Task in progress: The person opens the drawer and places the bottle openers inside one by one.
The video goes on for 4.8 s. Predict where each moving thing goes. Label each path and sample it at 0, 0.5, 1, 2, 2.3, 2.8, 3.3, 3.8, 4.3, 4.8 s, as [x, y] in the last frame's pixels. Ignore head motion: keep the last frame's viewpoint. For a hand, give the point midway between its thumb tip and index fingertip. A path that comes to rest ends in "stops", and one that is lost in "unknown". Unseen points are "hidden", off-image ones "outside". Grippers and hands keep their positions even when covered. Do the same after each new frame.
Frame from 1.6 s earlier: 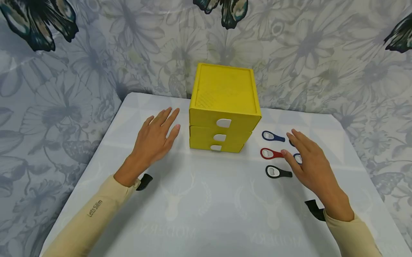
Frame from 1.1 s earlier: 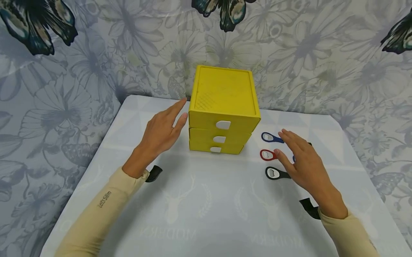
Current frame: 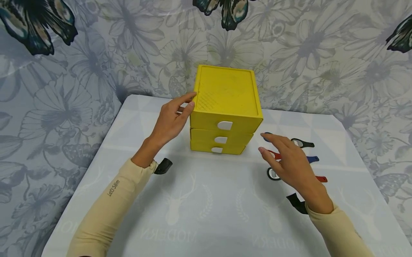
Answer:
yellow top drawer with white handle: [225, 124] [225, 124] [225, 124] [226, 124] [226, 127] [226, 132] [227, 137] [227, 142] [227, 145] [226, 146]
right hand: [262, 144] [249, 141] [240, 138] [231, 130] [231, 134] [232, 145] [233, 156] [233, 166] [233, 176] [232, 180]

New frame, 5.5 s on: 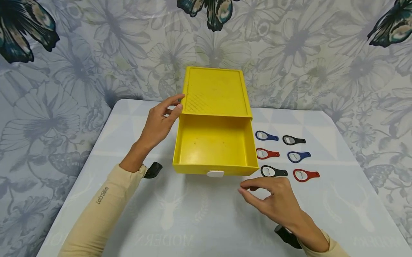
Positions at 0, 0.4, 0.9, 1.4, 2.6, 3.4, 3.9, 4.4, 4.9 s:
black bottle opener: [273, 172] [273, 172] [273, 172] [272, 172] [272, 172] [273, 163] [281, 149] [274, 137] [253, 131]
right hand: [241, 192] [253, 190] [263, 179] [268, 178] [267, 176] [269, 166] [279, 153] [267, 139] [247, 135]

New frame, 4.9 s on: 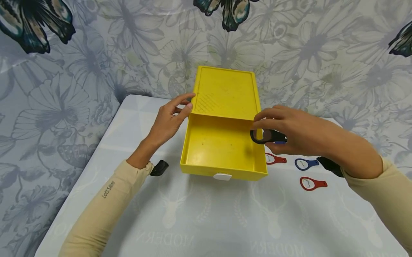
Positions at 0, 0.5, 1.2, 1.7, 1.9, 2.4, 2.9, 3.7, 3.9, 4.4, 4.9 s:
black bottle opener: [267, 136] [240, 136] [215, 142] [206, 149] [201, 147] [205, 146] stops
right hand: [260, 140] [234, 143] [207, 148] [200, 152] [198, 149] [216, 147] [237, 137] [276, 136] [282, 140] [290, 154] [297, 162]

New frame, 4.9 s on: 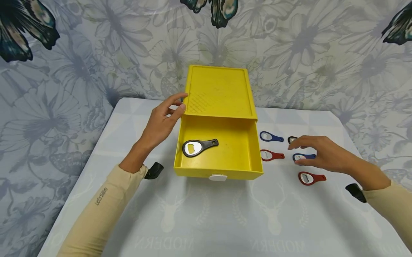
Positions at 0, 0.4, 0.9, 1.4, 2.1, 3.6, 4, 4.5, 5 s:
red bottle opener: [311, 178] [311, 178] [310, 177] [311, 178] [310, 174] [301, 138] [292, 129] [278, 127] [259, 128]
right hand: [293, 158] [297, 173] [299, 183] [301, 183] [302, 179] [295, 145] [285, 137] [270, 134] [252, 137]

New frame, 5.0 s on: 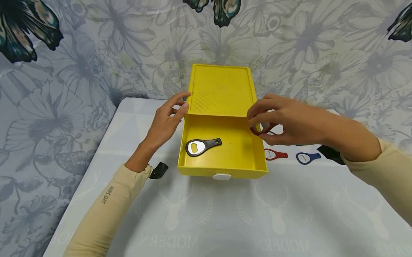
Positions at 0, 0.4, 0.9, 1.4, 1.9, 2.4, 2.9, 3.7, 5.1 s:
yellow top drawer with white handle: [223, 148] [223, 148] [223, 148] [223, 148] [223, 148] [223, 148] [223, 148] [224, 149] [222, 130]
red bottle opener: [264, 127] [246, 133] [238, 145] [239, 146] [237, 151] stops
right hand: [257, 136] [238, 144] [230, 156] [231, 157] [243, 153] [260, 173] [249, 199] [230, 187] [228, 141]

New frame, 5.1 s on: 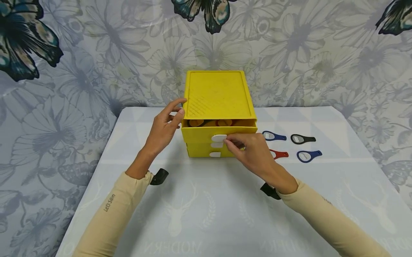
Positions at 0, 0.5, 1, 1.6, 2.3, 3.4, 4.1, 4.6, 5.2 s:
yellow middle drawer with white handle: [217, 146] [217, 146] [217, 146] [217, 146] [217, 144] [217, 155] [217, 164] stops
right hand: [224, 143] [224, 134] [224, 135] [226, 147] [222, 150] [224, 175] [225, 194] [225, 199] [229, 200]

